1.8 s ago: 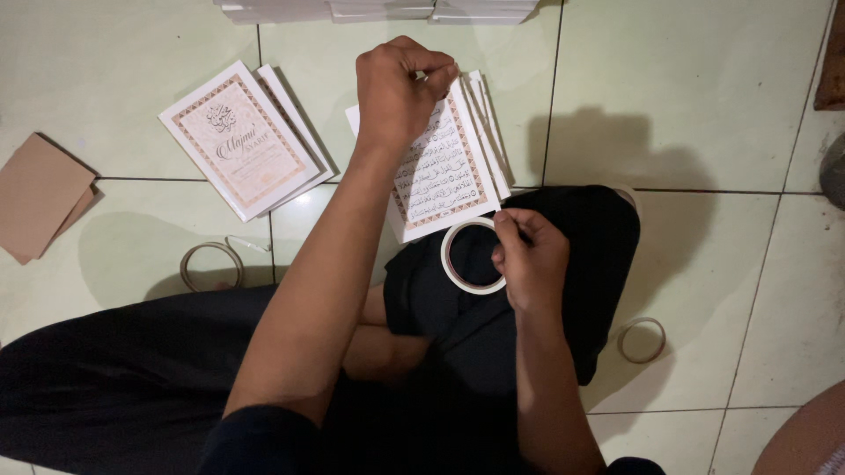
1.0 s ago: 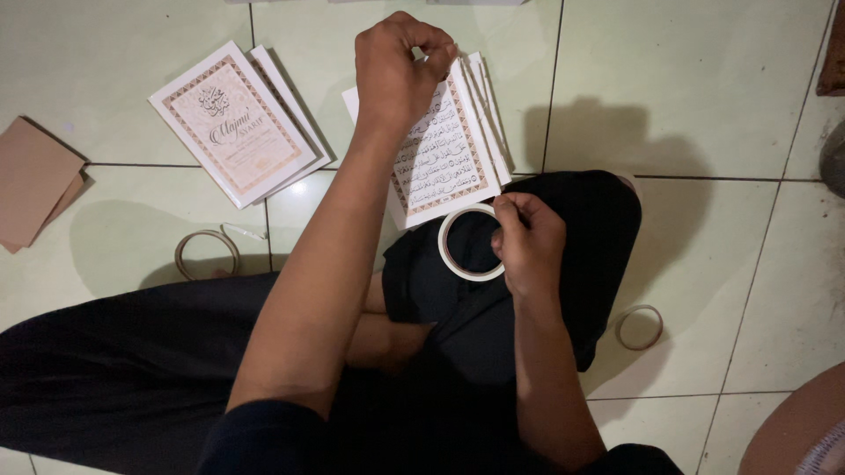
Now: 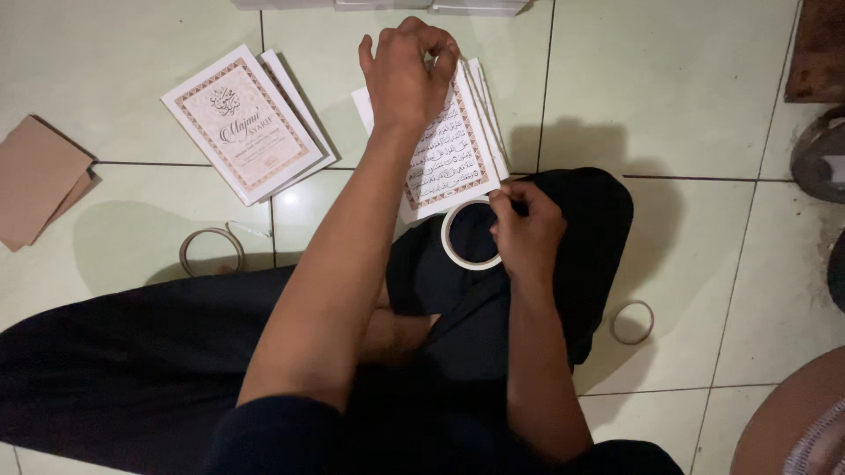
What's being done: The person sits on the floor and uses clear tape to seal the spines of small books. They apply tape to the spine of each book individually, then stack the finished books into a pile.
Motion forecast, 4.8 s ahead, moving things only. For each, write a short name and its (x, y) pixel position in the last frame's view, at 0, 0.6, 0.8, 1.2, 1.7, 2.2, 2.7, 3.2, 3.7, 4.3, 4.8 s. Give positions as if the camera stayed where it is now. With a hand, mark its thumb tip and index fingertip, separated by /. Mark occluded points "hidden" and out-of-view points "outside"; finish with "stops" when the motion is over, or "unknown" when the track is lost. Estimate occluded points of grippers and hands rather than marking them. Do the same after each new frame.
white tape roll: (475, 234) (484, 239) (483, 242) (494, 226) (503, 224) (518, 230) (515, 225) (508, 222) (507, 223) (502, 225) (489, 250)
small white book: (436, 141) (434, 143) (434, 145) (423, 129) (415, 140) (411, 149) (274, 123) (249, 118) (246, 119) (245, 111) (245, 111)
left hand: (445, 58)/(459, 68) (439, 59)/(449, 72) (422, 16)/(434, 33) (499, 204)/(506, 158) (467, 220)/(470, 199) (448, 214)/(466, 190) (202, 133)/(189, 57) (261, 183)/(221, 173) (301, 188)/(251, 130) (319, 187)/(247, 132) (486, 243)/(492, 237)
right hand: (498, 201)/(498, 199) (504, 211)/(511, 207) (505, 212)/(509, 212) (511, 204)/(522, 193) (553, 203)/(547, 201) (599, 224)/(573, 203) (585, 218)/(571, 205) (584, 223)/(570, 200) (582, 229)/(565, 203) (551, 217)/(548, 205) (471, 256)/(483, 223)

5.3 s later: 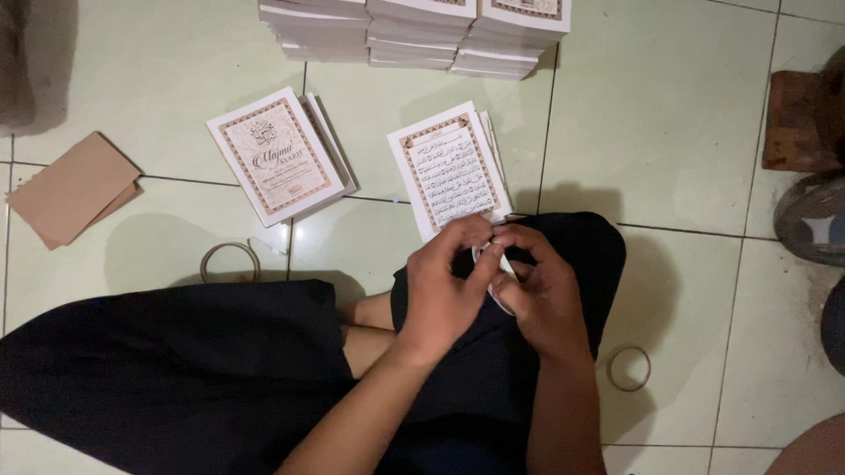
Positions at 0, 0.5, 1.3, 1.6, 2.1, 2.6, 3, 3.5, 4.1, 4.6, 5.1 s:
white tape roll: (498, 274) (498, 270) (516, 263) (503, 256) (492, 251) stops
left hand: (499, 252)/(493, 236) (501, 283)/(495, 237) (513, 229)/(514, 221) (497, 160)/(505, 157) (476, 109)/(480, 109) (479, 104)/(478, 109) (474, 109)/(475, 105) (473, 110)/(475, 104) (472, 107)/(471, 109) stops
right hand: (496, 283)/(501, 250) (495, 294)/(505, 257) (521, 256)/(524, 252) (526, 237)/(530, 220) (518, 227)/(511, 233) (516, 225)/(511, 232) (515, 224)/(510, 230) (514, 223)/(509, 231) (516, 219)/(510, 231) (516, 220)/(509, 230) (513, 222)/(517, 213)

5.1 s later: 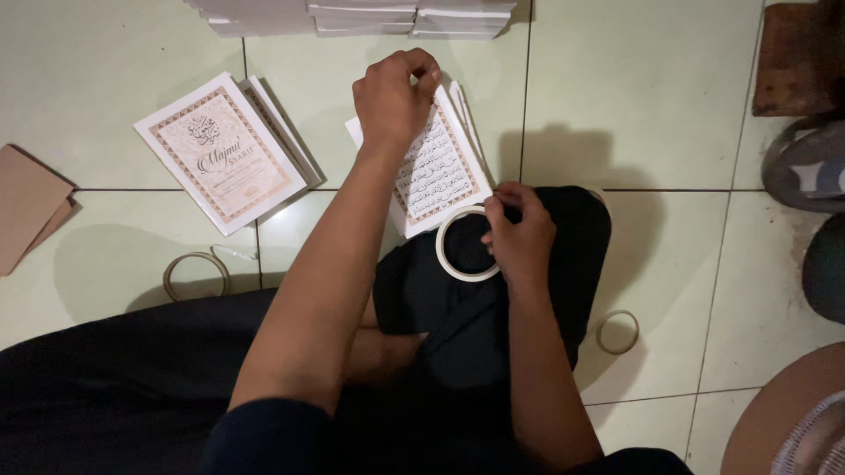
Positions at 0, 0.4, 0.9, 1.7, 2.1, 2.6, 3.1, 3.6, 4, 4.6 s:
white tape roll: (470, 243) (473, 245) (480, 242) (491, 240) (486, 247) (493, 244) (493, 240) (477, 294) (406, 373) (395, 322)
small white book: (428, 161) (427, 161) (427, 160) (415, 158) (407, 150) (224, 145) (221, 155) stops
left hand: (433, 80)/(438, 88) (428, 78)/(444, 90) (428, 79)/(440, 88) (516, 174)/(454, 126) (476, 163)/(448, 133) (179, 210)/(158, 144) (235, 206)/(173, 190) (201, 223)/(130, 218) (390, 359)/(398, 358) (386, 342)/(388, 288)
right hand: (494, 208)/(498, 196) (494, 211)/(489, 212) (504, 204)/(508, 206) (504, 222)/(520, 207) (516, 243)/(524, 213) (534, 237)/(534, 214) (533, 231)/(532, 210) (503, 298)/(509, 268) (397, 345)/(402, 316) (404, 316)/(401, 296)

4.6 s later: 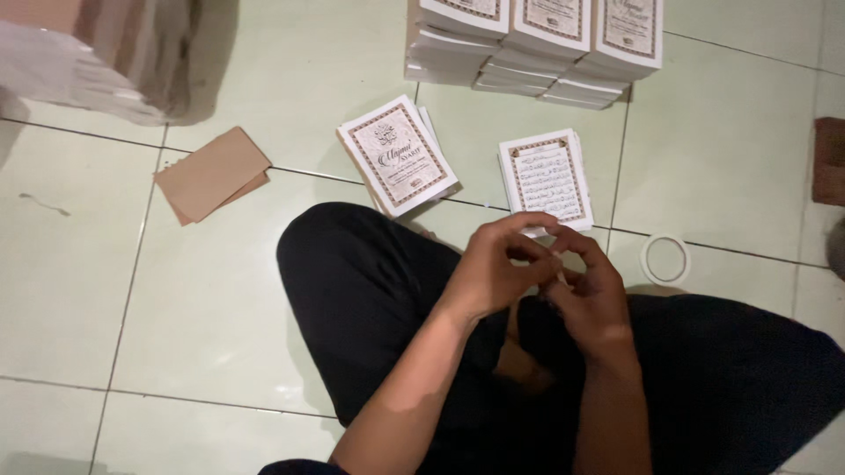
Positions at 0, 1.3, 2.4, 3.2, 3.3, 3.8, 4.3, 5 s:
white tape roll: (554, 274) (589, 259) (584, 259) (585, 255) (586, 255) (591, 251) (602, 240) (610, 257)
left hand: (557, 281)/(566, 236) (570, 141)/(574, 136) (577, 138)/(574, 138) (573, 141)/(575, 138) (569, 144)/(578, 140) (572, 138)/(583, 143) (581, 135)/(582, 140) (591, 263)/(599, 214)
right hand: (550, 281)/(553, 260) (596, 239)/(590, 242) (593, 240)/(587, 244) (595, 235)/(590, 240) (596, 236)/(592, 240) (598, 236)/(597, 236) (603, 241)/(600, 240) (626, 246)/(624, 248)

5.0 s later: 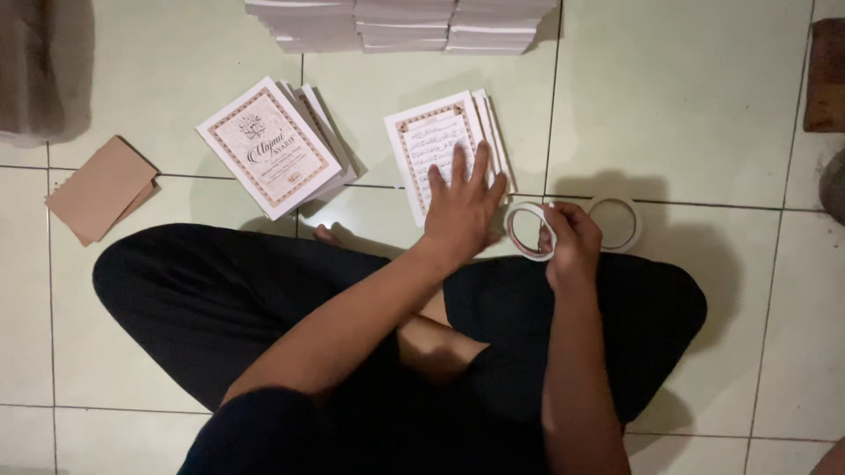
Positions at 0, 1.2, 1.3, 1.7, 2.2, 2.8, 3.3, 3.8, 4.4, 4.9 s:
white tape roll: (531, 231) (529, 233) (528, 232) (521, 233) (490, 251) (501, 243) (517, 239) (508, 239) (504, 240) (500, 242)
small white book: (440, 156) (245, 123) (254, 137) (263, 143) stops
left hand: (495, 246)/(502, 188) (242, 188)/(208, 182) (269, 204)/(235, 200) (343, 193)/(300, 174) (486, 246)/(483, 220) (504, 249)/(505, 223) (509, 228)/(515, 218) (493, 138)/(497, 125) (492, 103)/(492, 101) (492, 108)/(490, 97)
right hand: (547, 217)/(547, 218) (546, 214)/(547, 214) (549, 214)/(550, 214) (529, 236)/(533, 220) (496, 264)/(492, 229) (487, 256)/(501, 224) (505, 250)/(518, 234) (517, 224)/(515, 221) (510, 219)/(508, 221) (510, 223)/(511, 230)

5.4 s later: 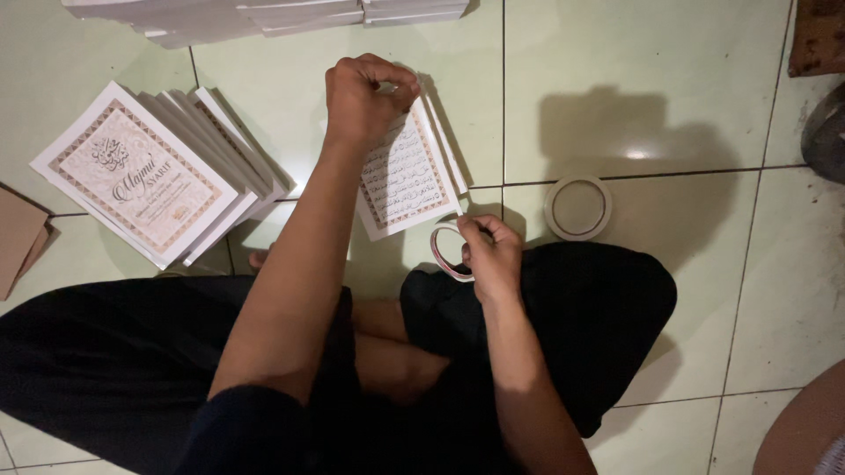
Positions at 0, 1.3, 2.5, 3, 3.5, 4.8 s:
white tape roll: (454, 251) (448, 249) (462, 234) (463, 237) (461, 235) (470, 236)
small white book: (401, 169) (397, 166) (384, 152) (388, 158) (385, 161) (327, 154)
left hand: (417, 95)/(419, 87) (405, 93)/(419, 91) (461, 220)/(433, 122) (461, 146)/(399, 109) (425, 142)/(407, 97) (328, 198)/(337, 158)
right hand: (462, 226)/(464, 232) (460, 219)/(457, 226) (490, 214)/(495, 229) (490, 211)/(499, 237) (483, 213)/(493, 229) (489, 215)/(497, 221)

